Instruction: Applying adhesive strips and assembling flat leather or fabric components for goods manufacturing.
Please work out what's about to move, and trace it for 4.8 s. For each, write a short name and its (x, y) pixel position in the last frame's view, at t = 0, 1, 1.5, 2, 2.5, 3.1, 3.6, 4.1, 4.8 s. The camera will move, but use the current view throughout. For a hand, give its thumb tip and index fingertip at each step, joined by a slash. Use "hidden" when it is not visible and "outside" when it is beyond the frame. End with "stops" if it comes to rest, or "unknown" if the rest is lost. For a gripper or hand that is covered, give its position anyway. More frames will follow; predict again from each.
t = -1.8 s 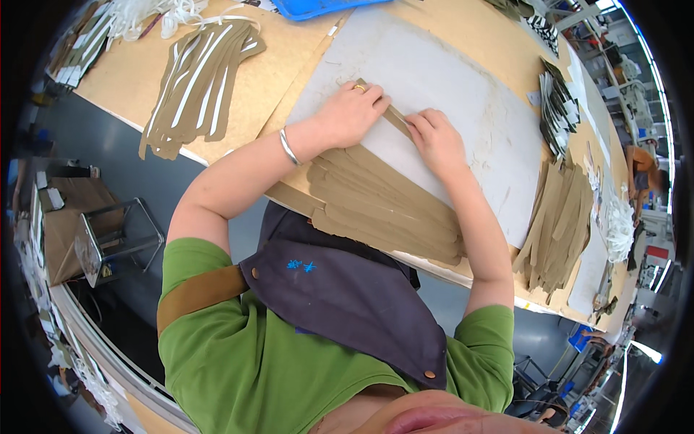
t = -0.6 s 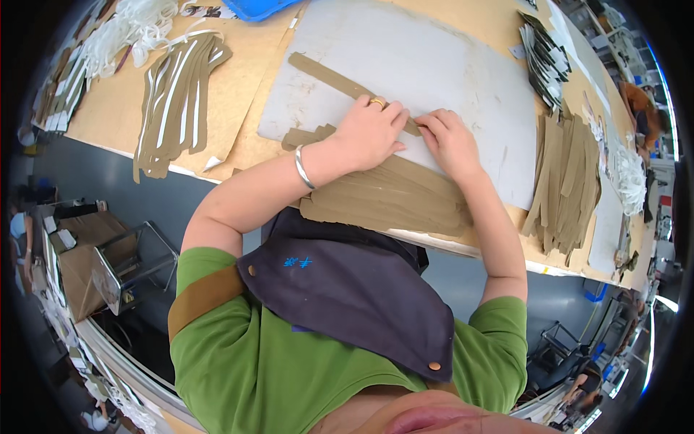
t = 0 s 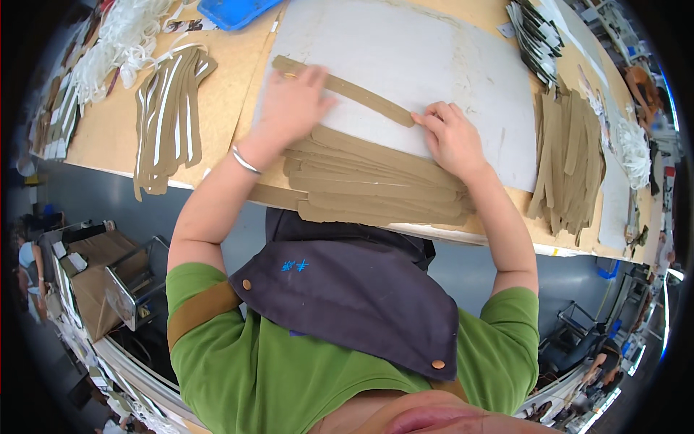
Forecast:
plain tan fabric strip: (347, 89) (379, 149) hidden hidden hidden hidden hidden hidden hidden
bundle of plain tan strips: (377, 182) (376, 181) (373, 183) (358, 178) (363, 178) (386, 187) (387, 169) (379, 181) (375, 183)
plain tan fabric strip: (304, 203) (304, 203) (304, 203) (292, 202) (284, 260) (394, 171) (442, 229) hidden hidden
left hand: (327, 96)/(319, 67) (345, 221)/(366, 165) (343, 212)/(355, 159) (266, 196)/(256, 182) (238, 228)/(231, 225) (332, 186)/(334, 183) (383, 211)/(397, 220) (341, 190)/(346, 179) (344, 187)/(343, 181)
right hand: (428, 130)/(418, 121) (414, 207)/(419, 153) (414, 209)/(427, 174) (416, 208)/(429, 175) (416, 209)/(429, 178) (431, 210)/(420, 168) (412, 231)/(409, 179) (410, 211)/(421, 168) (412, 221)/(427, 195)

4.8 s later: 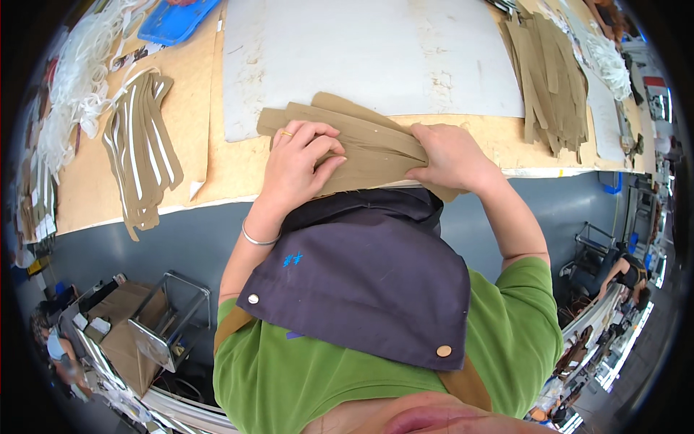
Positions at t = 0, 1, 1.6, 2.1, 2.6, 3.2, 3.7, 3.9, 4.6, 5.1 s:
bundle of plain tan strips: (367, 146) outside (554, 64) (560, 77) (560, 77) hidden hidden hidden hidden hidden
bundle of white-taped tan strips: (143, 146) (143, 146) (143, 146) (143, 146) (143, 146) (143, 146) (144, 143) (146, 141) (115, 88) (331, 58)
tan strip with white tape: hidden hidden hidden hidden hidden hidden hidden hidden (125, 17) (350, 45)
left hand: (336, 160)/(333, 153) (326, 149)/(324, 130) outside unknown
right hand: (414, 176)/(421, 145) (577, 25)/(575, 3) (553, 83)/(579, 79) (389, 72)/(382, 51) (362, 81)/(356, 70) (365, 79)/(357, 67) (369, 75)/(359, 64) (370, 75)/(360, 64) (332, 44)/outside (416, 64)/(408, 36)

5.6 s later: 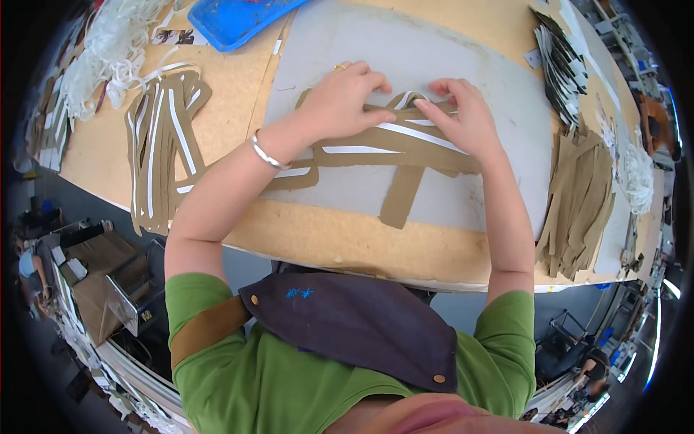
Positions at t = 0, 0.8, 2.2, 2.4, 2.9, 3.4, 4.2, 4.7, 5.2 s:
tan strip with white tape: (407, 131) (417, 30) stops
tan strip with white tape: hidden (393, 141) (389, 140) (390, 143) (393, 139) (410, 74) (414, 48) stops
left hand: (384, 120)/(379, 97) (362, 18)/(340, 27) (366, 145)/(371, 130) (367, 147)/(374, 130) (373, 141)/(378, 130) (408, 87)/(411, 66) (361, 29)/(348, 26) stops
right hand: (423, 111)/(432, 99) (467, 51)/(469, 44) (412, 147)/(420, 140) (414, 150)/(420, 144) (409, 139)/(413, 120) (425, 102)/(415, 80) (469, 62)/(476, 61) stops

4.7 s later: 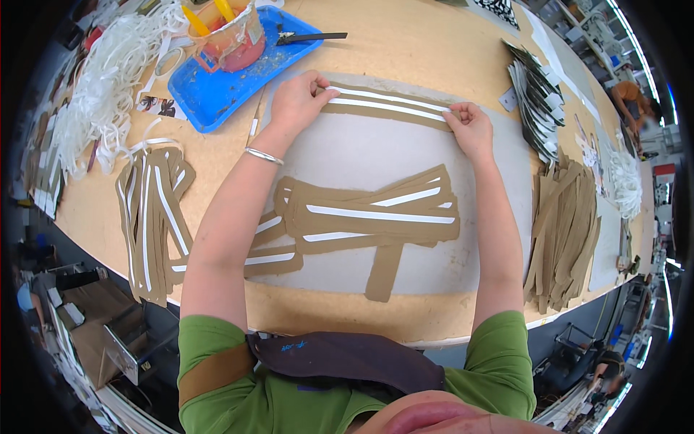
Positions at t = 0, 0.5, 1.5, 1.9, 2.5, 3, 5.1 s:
tan strip with white tape: (381, 215) (381, 215) (373, 214) (374, 229) (391, 109) (387, 115) (384, 115)
tan strip with white tape: hidden hidden hidden hidden (377, 220) (377, 220) (370, 177)
left hand: (336, 94)/(322, 90) (331, 93)/(321, 92) (343, 226)/(345, 211) (350, 232)/(350, 220) (342, 101)/(331, 98) (331, 105)/(326, 104) (341, 180)/(332, 166)
right hand: (445, 114)/(450, 112) (447, 113)/(451, 110) (391, 233)/(392, 215) (389, 231)/(389, 216) (443, 116)/(449, 113) (442, 120)/(450, 118) (421, 194)/(421, 181)

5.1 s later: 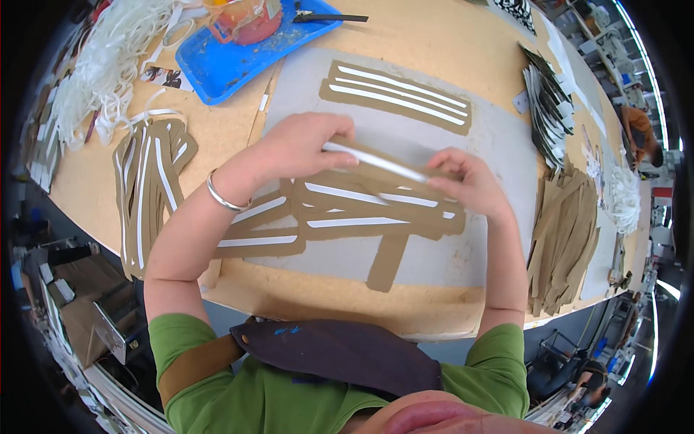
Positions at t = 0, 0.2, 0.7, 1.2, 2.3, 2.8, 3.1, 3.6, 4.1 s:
tan strip with white tape: (380, 163) (387, 157) (393, 110) stops
tan strip with white tape: hidden (362, 193) (362, 193) (362, 193) (371, 209) (373, 223) (376, 237) (404, 131) (395, 119)
left hand: (350, 164)/(342, 148) (344, 143)/(333, 136) (337, 92)/(330, 89) (336, 95)/(330, 84) (343, 216)/(356, 191) (345, 223)/(352, 216) (351, 239)/(355, 225) (358, 120)/(347, 115) (342, 102)/(327, 97)
right hand: (430, 185)/(431, 172) (439, 167)/(439, 157) (460, 125)/(466, 123) (461, 126)/(467, 123) (420, 224)/(427, 200) (410, 238)/(412, 223) (391, 247)/(387, 220) (453, 143)/(453, 137) (460, 135)/(464, 134)

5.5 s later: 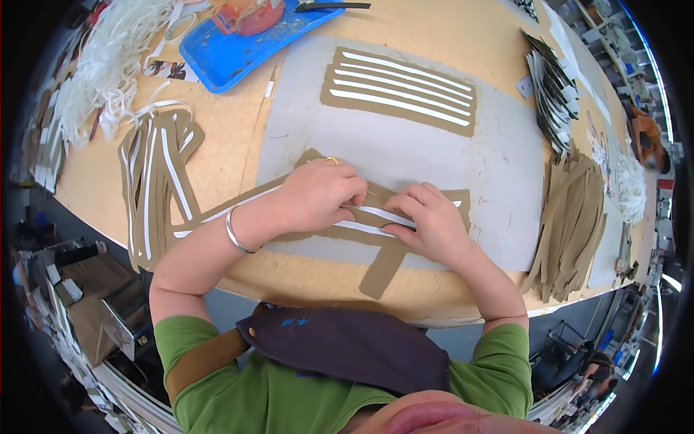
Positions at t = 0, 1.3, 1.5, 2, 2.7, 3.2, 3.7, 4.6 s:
tan strip with white tape: (380, 214) (398, 115) stops
left hand: (347, 218)/(351, 205) (337, 102)/(334, 102) (338, 102)/(335, 102) (336, 103)/(335, 100) (350, 221)/(355, 212) (353, 219)/(364, 205) (356, 225)/(360, 203) (348, 198)/(341, 180)
right hand: (392, 226)/(393, 213) (462, 129)/(464, 129) (462, 129)/(464, 129) (461, 130)/(464, 130) (394, 233)/(393, 219) (394, 227)/(396, 217) (389, 223)/(398, 214) (416, 222)/(420, 215)

